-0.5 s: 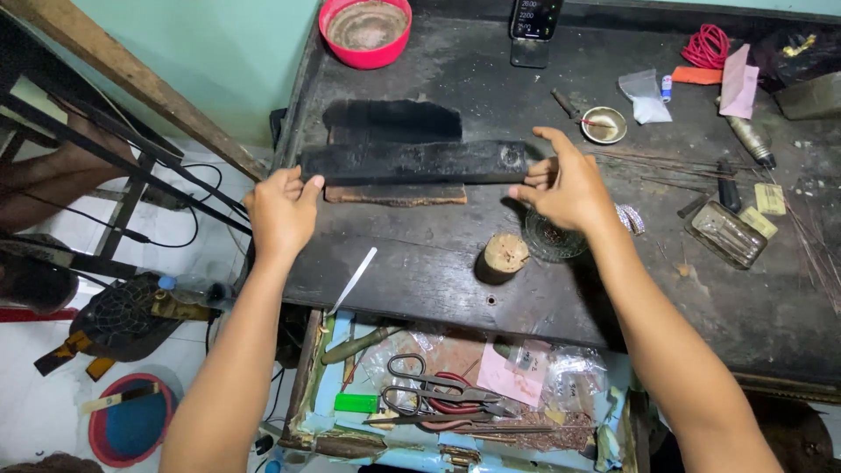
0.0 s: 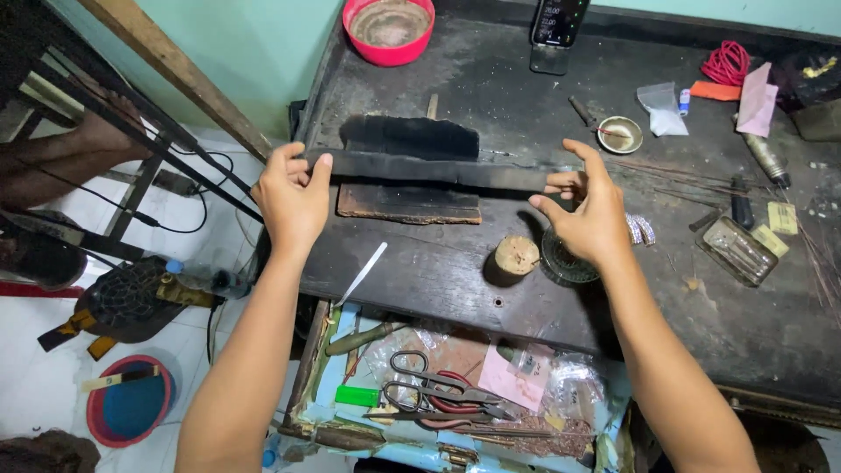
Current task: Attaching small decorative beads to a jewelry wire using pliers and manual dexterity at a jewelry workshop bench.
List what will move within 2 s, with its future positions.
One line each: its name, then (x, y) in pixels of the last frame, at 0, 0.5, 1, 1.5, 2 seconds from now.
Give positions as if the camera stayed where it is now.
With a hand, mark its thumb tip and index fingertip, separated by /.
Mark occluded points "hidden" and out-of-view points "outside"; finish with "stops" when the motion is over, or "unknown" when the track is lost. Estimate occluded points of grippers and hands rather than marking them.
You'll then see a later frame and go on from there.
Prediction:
long black wooden block: (434, 169) (427, 176) (426, 181) stops
left hand: (325, 160)/(301, 149) (322, 150)/(303, 144) (336, 148)/(315, 146) (356, 188)/(349, 163) (467, 151)/(447, 109)
right hand: (535, 199)/(563, 143) (532, 175)/(561, 131) (519, 186)/(537, 156) (649, 286)/(668, 260) (611, 397)/(622, 374)

